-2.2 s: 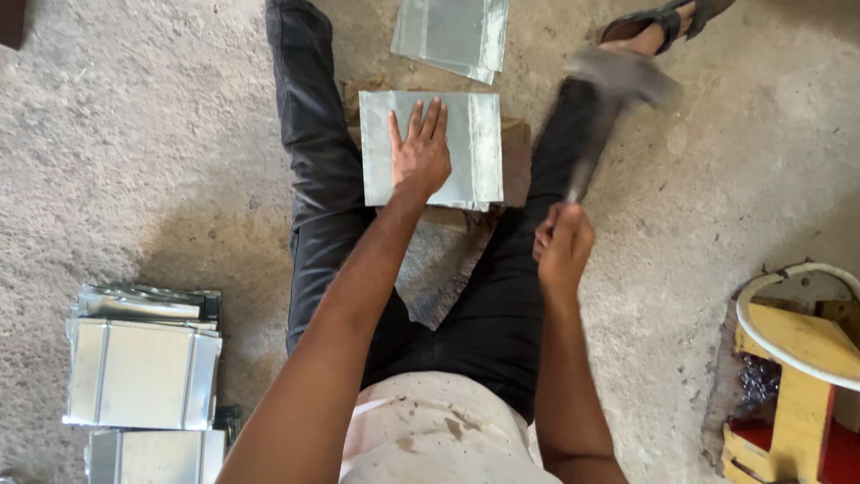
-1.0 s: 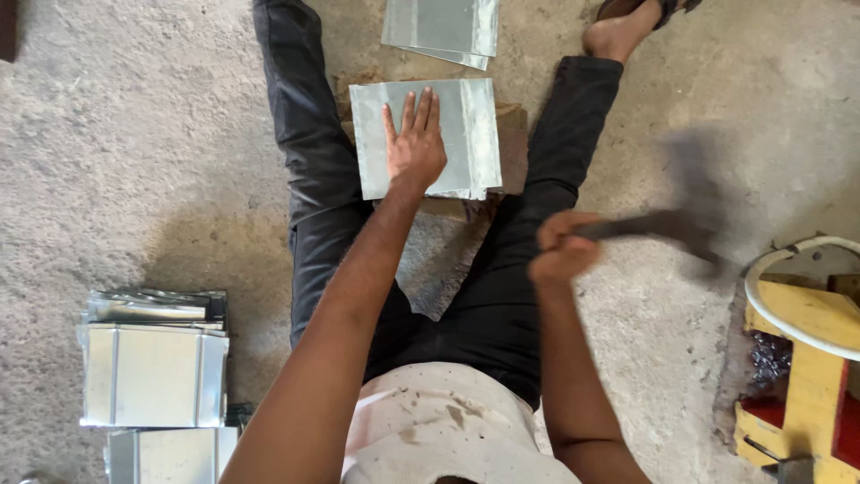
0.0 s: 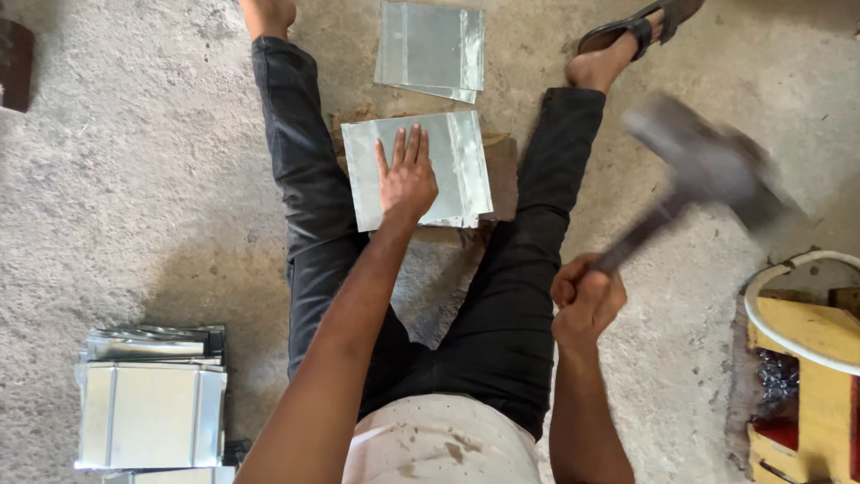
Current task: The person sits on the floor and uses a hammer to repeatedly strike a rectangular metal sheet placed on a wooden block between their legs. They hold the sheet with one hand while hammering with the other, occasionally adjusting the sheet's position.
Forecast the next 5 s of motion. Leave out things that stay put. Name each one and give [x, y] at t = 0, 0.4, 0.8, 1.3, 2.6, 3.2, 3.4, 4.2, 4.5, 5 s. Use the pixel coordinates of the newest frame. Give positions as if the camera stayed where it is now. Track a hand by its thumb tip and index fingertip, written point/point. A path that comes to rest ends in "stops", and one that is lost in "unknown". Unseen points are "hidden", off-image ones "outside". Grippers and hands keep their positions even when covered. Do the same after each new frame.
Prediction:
metal hammer: [668, 212] [541, 178] [511, 239] [570, 258] [522, 228] [527, 228] [516, 214] [469, 185] [477, 177] [474, 187]
flat rectangular metal sheet: [417, 171] [417, 168] [416, 166] [414, 162] [424, 100] [434, 43] stops
ridged rectangular metal sheet: [152, 417] [152, 417] [152, 417] [152, 417] [152, 417] [152, 417] [152, 417] [152, 417] [171, 424] [138, 455]
left hand: [427, 164]/[423, 131] [423, 164]/[421, 131] [426, 161]/[421, 128] [426, 158]/[421, 126] [375, 94]/[360, 91] [307, 182]/[299, 167] [255, 259]/[245, 247] [257, 360]/[201, 366] [254, 377]/[230, 366] [186, 396]/[174, 387]
right hand: [601, 285]/[568, 282] [546, 254]/[535, 269] [515, 273]/[510, 279] [537, 287]/[524, 285] [502, 266]/[506, 278] [505, 268]/[510, 280] [494, 267]/[505, 276] [464, 237]/[472, 243] [479, 210]/[479, 217] [475, 214]/[464, 216]

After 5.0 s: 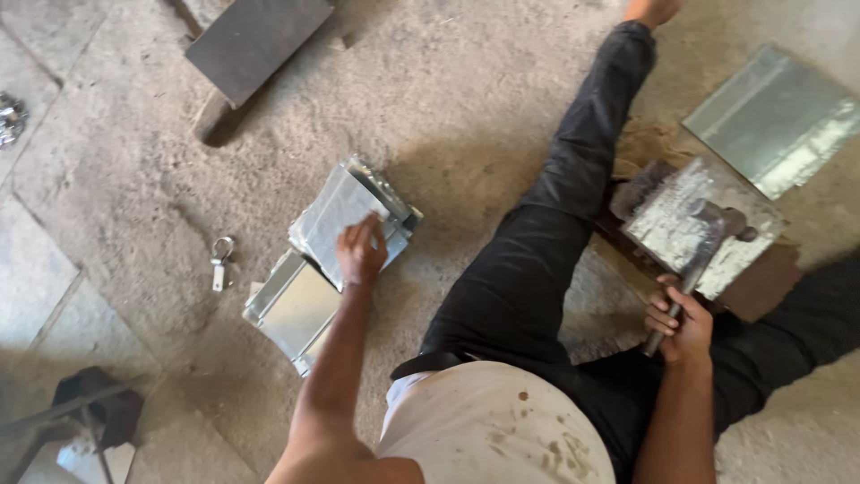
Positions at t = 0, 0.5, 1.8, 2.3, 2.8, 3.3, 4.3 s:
metal hammer: [697, 266] [676, 295] [684, 315] [689, 312] [657, 292] [673, 297] outside
ridged rectangular metal sheet: [347, 226] [600, 159] [676, 179] [711, 166] [717, 156] [737, 156] [721, 158]
left hand: [375, 226]/[376, 214] [516, 119]/[520, 117] [610, 190]/[591, 176] [660, 170]/[634, 154] [669, 171]/[648, 156] [693, 168]/[673, 157] [677, 167]/[663, 158]
right hand: [677, 287]/[663, 282] [683, 311]/[649, 317] [682, 327]/[646, 332] [675, 326]/[650, 333] [644, 310]/[639, 322] [657, 311]/[638, 324] [857, 388]/[826, 392]

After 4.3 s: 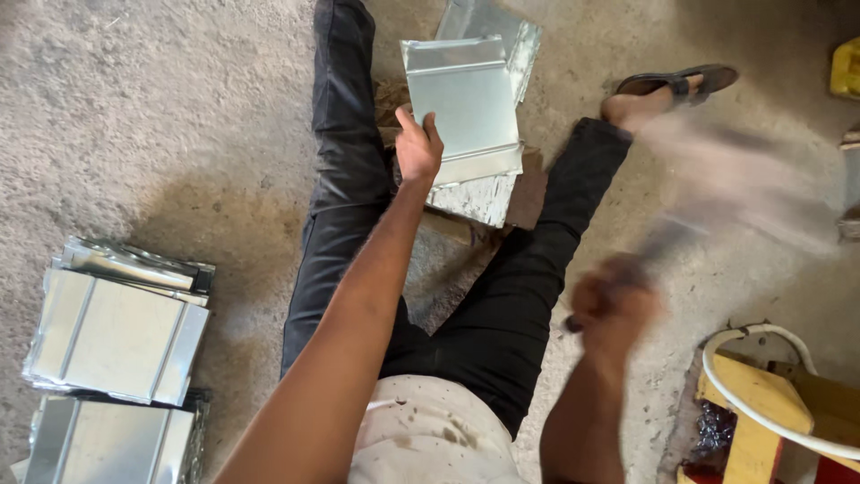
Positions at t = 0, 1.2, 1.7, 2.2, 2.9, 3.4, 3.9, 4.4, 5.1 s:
metal hammer: [679, 231] [508, 221] [622, 314] [774, 379] [754, 339] [637, 192] [540, 210] [634, 273] [552, 238]
ridged rectangular metal sheet: [462, 110] [455, 118] [455, 116] [456, 120] [448, 122] [446, 128] [444, 119] [454, 116] [463, 118]
left hand: [432, 113]/[417, 108] [439, 120]/[408, 108] [440, 123]/[408, 113] [440, 125]/[408, 116] [431, 131]/[400, 119] [429, 132]/[400, 120] [429, 123]/[396, 111] [432, 126]/[404, 115] [440, 123]/[413, 111]
right hand: [624, 273]/[607, 278] [508, 250]/[492, 265] [593, 309]/[576, 272] [738, 379]/[690, 330] [706, 351]/[643, 310] [619, 258]/[578, 272] [537, 247]/[520, 263] [572, 276]/[554, 270] [536, 263]/[518, 283]

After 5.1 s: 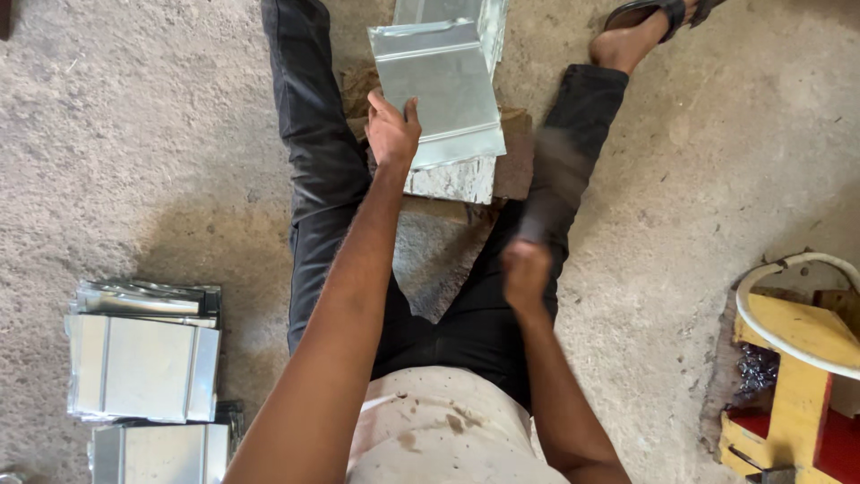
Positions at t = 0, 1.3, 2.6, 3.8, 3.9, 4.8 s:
metal hammer: [542, 208] [520, 212] [653, 297] [758, 327] [696, 312] [482, 186]
right hand: [526, 238]/[514, 259] [511, 251]/[510, 253] [588, 284]/[570, 263] [710, 324]/[648, 285] [600, 296]/[572, 268] [501, 241]/[489, 257]

